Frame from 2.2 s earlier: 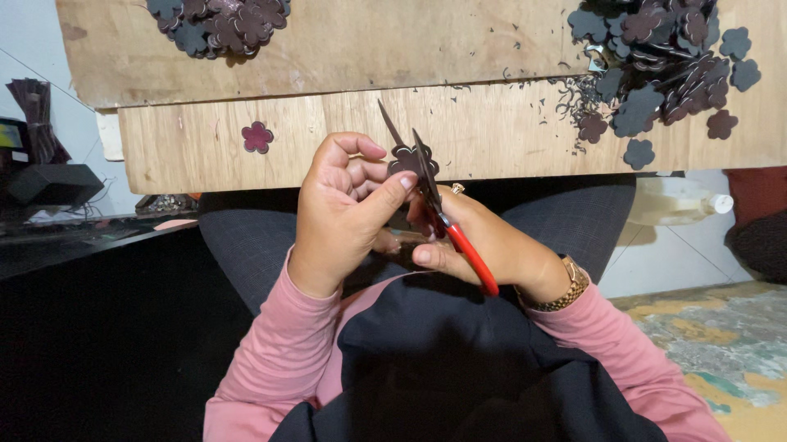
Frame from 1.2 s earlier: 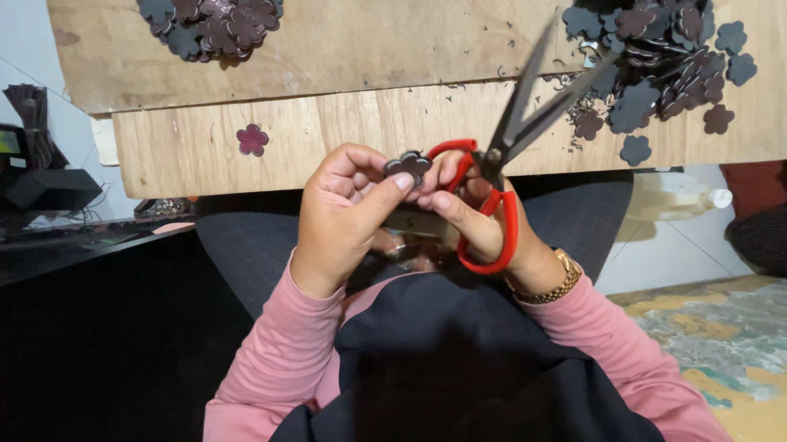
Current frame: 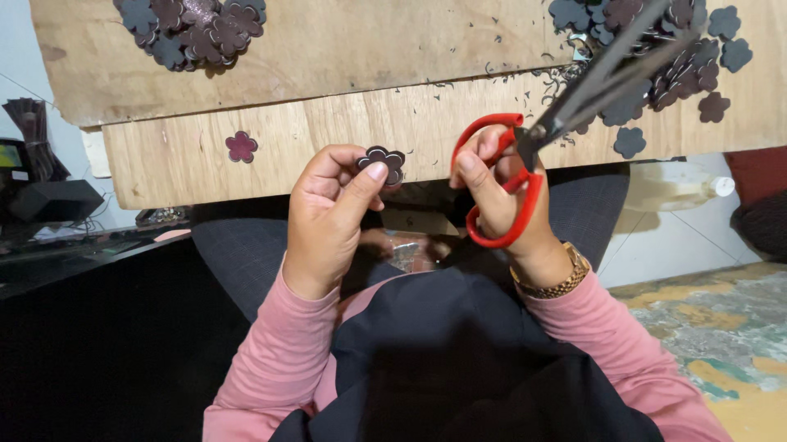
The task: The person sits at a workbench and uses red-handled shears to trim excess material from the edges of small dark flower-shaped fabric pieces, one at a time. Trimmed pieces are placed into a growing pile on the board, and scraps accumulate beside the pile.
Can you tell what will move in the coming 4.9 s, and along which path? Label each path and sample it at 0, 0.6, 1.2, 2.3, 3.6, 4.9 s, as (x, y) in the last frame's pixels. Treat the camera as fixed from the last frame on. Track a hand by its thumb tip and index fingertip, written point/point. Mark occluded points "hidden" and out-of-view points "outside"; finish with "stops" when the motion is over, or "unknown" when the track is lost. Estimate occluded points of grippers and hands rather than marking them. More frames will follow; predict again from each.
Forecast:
red-handled shears: (530, 141) (447, 188) (423, 205) (421, 225) (436, 172) (424, 199)
dark brown flower-shaped fabric piece: (381, 165) (387, 164) (397, 165) (393, 193) (363, 165) (399, 167)
left hand: (377, 169)/(377, 161) (384, 167)/(384, 152) (388, 176)/(389, 155) (372, 201)/(339, 160) (363, 165)/(350, 153) (395, 169)/(379, 167)
right hand: (464, 160)/(482, 154) (417, 229)/(417, 159) (418, 251)/(401, 215) (424, 278)/(405, 245) (413, 214)/(435, 178) (413, 222)/(397, 211)

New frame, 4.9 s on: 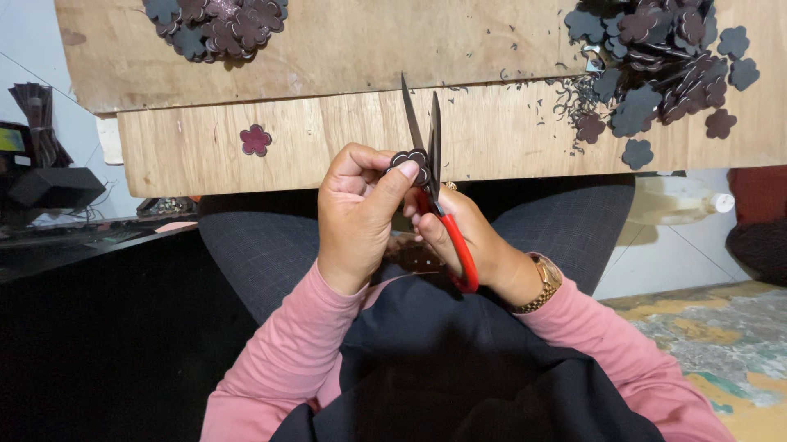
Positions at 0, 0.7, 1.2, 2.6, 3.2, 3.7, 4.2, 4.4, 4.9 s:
dark brown flower-shaped fabric piece: (412, 167) (403, 169) (391, 168) (381, 153) (404, 155) stops
left hand: (408, 169)/(392, 166) (400, 169)/(387, 164) (391, 167)/(379, 158) (379, 166)/(365, 137) (388, 166)/(363, 143) (393, 169)/(360, 141) (390, 169)/(356, 143) (386, 170)/(352, 141) (399, 175)/(397, 174)
right hand: (424, 223)/(406, 212) (424, 220)/(419, 225) (428, 225)/(423, 234) (420, 243)/(409, 227) (422, 245)/(405, 222) (426, 240)/(406, 224) (426, 239)/(413, 233) stops

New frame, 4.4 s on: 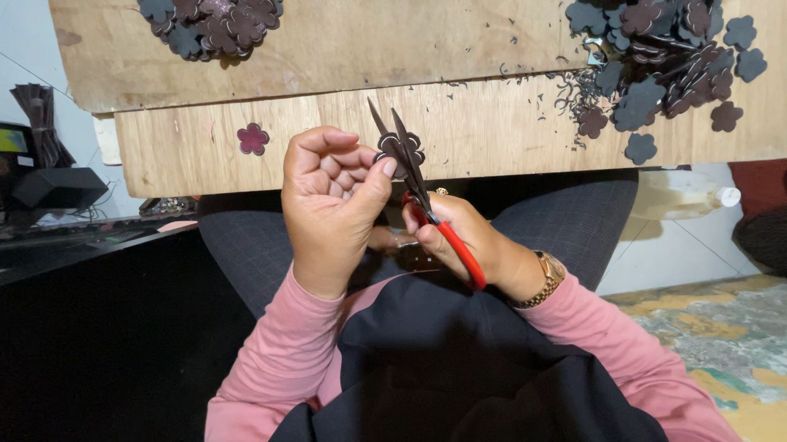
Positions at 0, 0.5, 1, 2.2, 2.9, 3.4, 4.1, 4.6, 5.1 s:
red-handled shears: (425, 209) (429, 208) (431, 204) (420, 217) (420, 217) (421, 216) (419, 212) (503, 159) (506, 156)
dark brown flower-shaped fabric piece: (400, 155) (404, 151) (409, 151) (390, 172) (391, 173) (390, 171) (395, 173) (425, 161) (426, 163)
left hand: (384, 168)/(349, 139) (397, 173)/(396, 171) (403, 170)/(403, 171) (377, 190)/(374, 196) (379, 191)/(373, 200) (377, 190)/(373, 197) (387, 186)/(386, 191) (414, 181)/(414, 171) (421, 176)/(420, 173)
right hand: (422, 237)/(415, 233) (427, 235)/(412, 230) (430, 228)/(417, 232) (432, 254)/(414, 251) (439, 252)/(418, 253) (436, 245)/(427, 255) (422, 251)/(416, 237) (435, 188)/(446, 166) (441, 175)/(461, 162)

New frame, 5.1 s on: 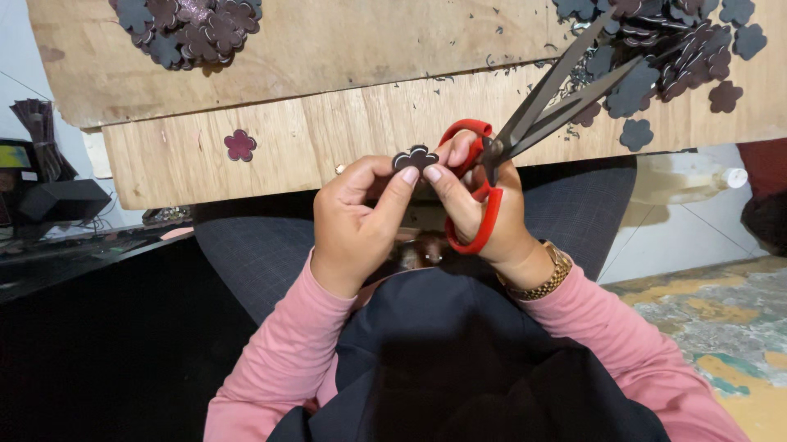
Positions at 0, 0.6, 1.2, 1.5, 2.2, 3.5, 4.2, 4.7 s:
red-handled shears: (497, 150) (516, 131) (438, 185) (438, 186) (435, 189) (418, 209) (425, 204) (420, 211)
dark brown flower-shaped fabric piece: (416, 161) (398, 154) (382, 151) (385, 152) (369, 163) (392, 173) (395, 152) (390, 164)
left hand: (411, 174)/(410, 171) (399, 169)/(397, 158) (381, 165)/(376, 152) (384, 166)/(376, 150) (365, 171)/(363, 160) (382, 182)/(344, 116) (390, 177)/(396, 177) (382, 182)/(384, 181)
right hand: (432, 172)/(451, 158) (460, 158)/(470, 142) (411, 223)/(410, 209) (410, 221)/(402, 197) (409, 226)/(409, 212) (399, 257)/(404, 228) (419, 239)/(408, 224) (416, 252)/(411, 235)

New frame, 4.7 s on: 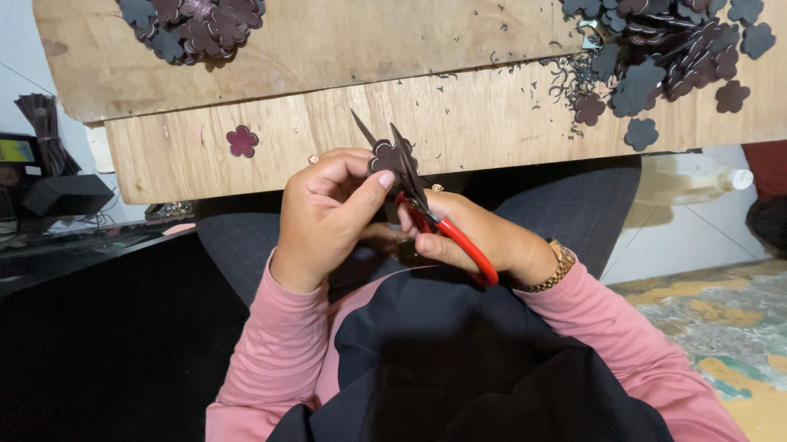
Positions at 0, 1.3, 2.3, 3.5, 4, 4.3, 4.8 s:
left hand: (384, 179)/(386, 178) (375, 168)/(351, 122) (392, 171)/(348, 126) (390, 174)/(391, 169) (381, 175)/(380, 177) (392, 177)/(392, 171) (392, 176)/(392, 173)
right hand: (417, 250)/(412, 232) (418, 248)/(406, 218) (418, 241)/(409, 217) (422, 238)/(417, 225) (419, 238)/(421, 226) (423, 231)/(421, 229) (422, 231)/(422, 230)

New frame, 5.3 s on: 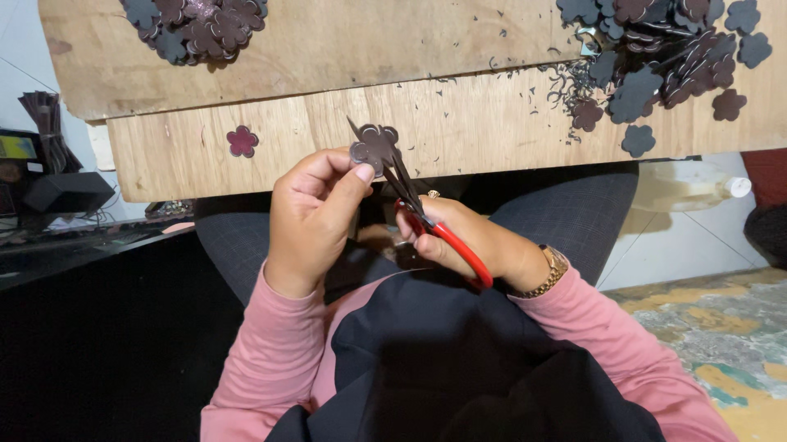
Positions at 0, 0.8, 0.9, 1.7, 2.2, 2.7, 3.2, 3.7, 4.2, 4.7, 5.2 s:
red-handled shears: (416, 209) (478, 155) (494, 135) (477, 128) (427, 179) (425, 184) (423, 184) (422, 188) (421, 188) (420, 188) (429, 181)
dark brown flower-shaped fabric piece: (374, 147) (395, 151) (408, 156) (373, 116) (388, 137) (386, 145) (384, 147) (375, 145) (369, 142) (363, 139) (372, 140)
left hand: (366, 172)/(371, 164) (384, 177)/(388, 169) (396, 181)/(400, 173) (370, 118)/(358, 106) (386, 141)/(370, 135) (385, 150)/(367, 146) (383, 151)/(365, 147) (378, 148)/(361, 139) (369, 147)/(350, 128) (364, 140)/(342, 125) (374, 142)/(364, 125)
right hand: (421, 249)/(415, 242) (431, 193)/(435, 186) (434, 178)/(438, 161) (419, 186)/(424, 155) (396, 228)/(395, 188) (412, 221)/(407, 208) (412, 211)/(410, 212) (415, 218)/(420, 218) (416, 221)/(421, 224) (411, 221)/(422, 221) (423, 227)/(412, 206)

